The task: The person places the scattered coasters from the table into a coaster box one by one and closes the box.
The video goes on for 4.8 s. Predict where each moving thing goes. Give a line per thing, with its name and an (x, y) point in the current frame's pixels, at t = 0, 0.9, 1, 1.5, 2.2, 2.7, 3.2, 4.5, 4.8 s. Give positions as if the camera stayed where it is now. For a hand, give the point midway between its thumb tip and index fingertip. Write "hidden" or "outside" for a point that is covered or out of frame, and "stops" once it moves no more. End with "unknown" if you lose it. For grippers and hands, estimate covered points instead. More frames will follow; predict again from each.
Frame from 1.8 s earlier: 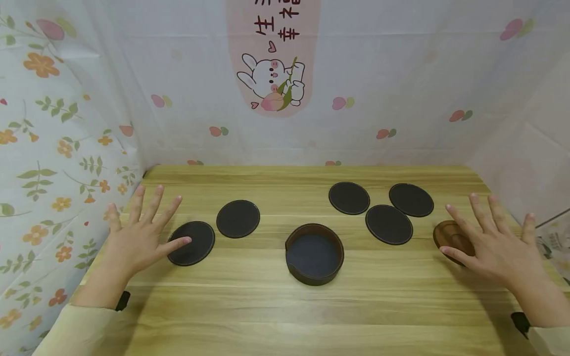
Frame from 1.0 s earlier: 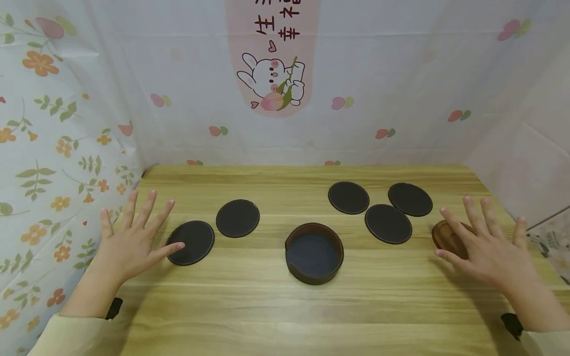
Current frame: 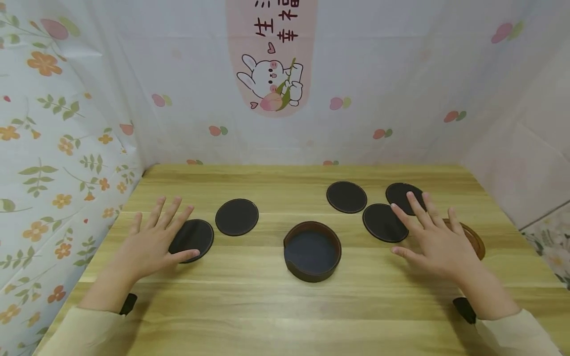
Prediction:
round black coaster: (191, 241) (191, 241) (191, 241) (191, 241) (191, 241) (196, 239) (195, 240) (218, 242) (226, 241)
left hand: (197, 228) (206, 235) (206, 235) (205, 239) (202, 240) (201, 239) (200, 240) (223, 243) (233, 242)
right hand: (397, 227) (353, 233) (347, 235) (330, 240) (329, 244) stops

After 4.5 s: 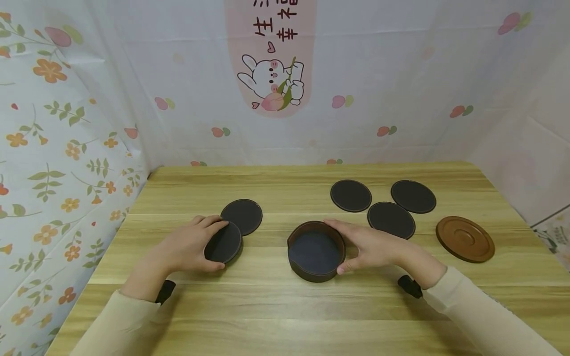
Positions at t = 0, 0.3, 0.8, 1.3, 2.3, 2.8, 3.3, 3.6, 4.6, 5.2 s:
round black coaster: (221, 243) (229, 242) (248, 237) (276, 235) (316, 244) (321, 250) (316, 252) stops
left hand: (227, 244) (236, 242) (255, 238) (284, 238) (323, 247) (329, 252) (312, 243) (281, 230) (248, 214) (249, 218)

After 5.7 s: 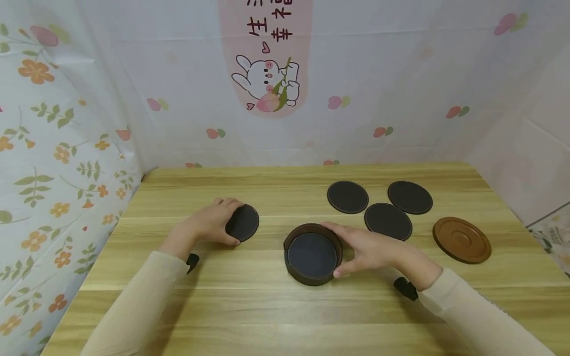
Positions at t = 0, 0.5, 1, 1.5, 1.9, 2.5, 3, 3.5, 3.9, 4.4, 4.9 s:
round black coaster: (240, 222) (237, 225) (243, 229) (253, 230) (264, 232) (291, 240) (310, 246) (317, 252) (314, 255) stops
left hand: (245, 223) (242, 227) (248, 232) (258, 233) (269, 235) (296, 243) (314, 249) (321, 255) (319, 253) (304, 246) (303, 248)

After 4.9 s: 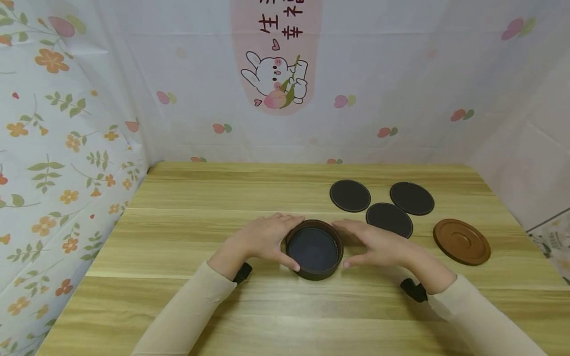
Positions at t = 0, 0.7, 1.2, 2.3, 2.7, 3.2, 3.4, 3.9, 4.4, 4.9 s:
round black coaster: (389, 221) (389, 221) (389, 221) (386, 222) (385, 224) (383, 227) (384, 227) (376, 229) (355, 230) (330, 239)
right hand: (341, 244) (364, 231) (375, 226) (384, 230) (385, 230) (383, 233) (383, 233) (375, 234) (353, 236) (329, 246)

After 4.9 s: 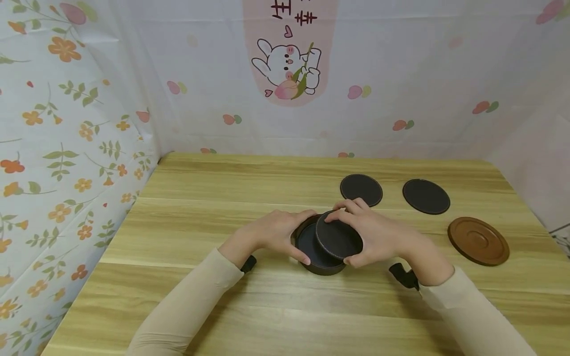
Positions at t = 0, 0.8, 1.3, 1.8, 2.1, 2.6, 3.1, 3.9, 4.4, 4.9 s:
round black coaster: (340, 235) (323, 241) stops
right hand: (339, 242) (323, 247) (326, 242) (344, 222) (354, 209) (359, 195) (354, 190) (355, 193) (356, 194) (360, 198)

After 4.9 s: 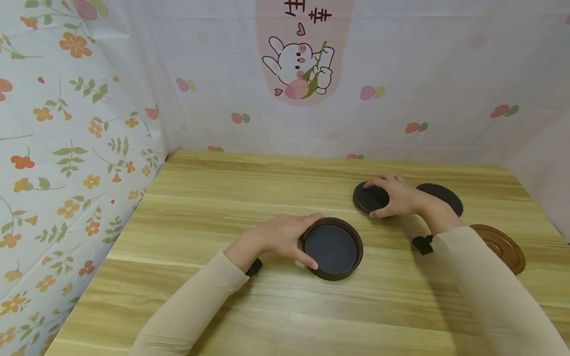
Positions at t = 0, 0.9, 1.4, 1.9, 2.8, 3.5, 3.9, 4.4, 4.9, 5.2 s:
round black coaster: (373, 198) (382, 203) (379, 206) (372, 210) (360, 228) (335, 243) (331, 245) stops
right hand: (370, 201) (378, 208) (376, 212) (369, 217) (356, 236) (332, 252) (327, 254) (330, 252) (348, 237) (363, 229)

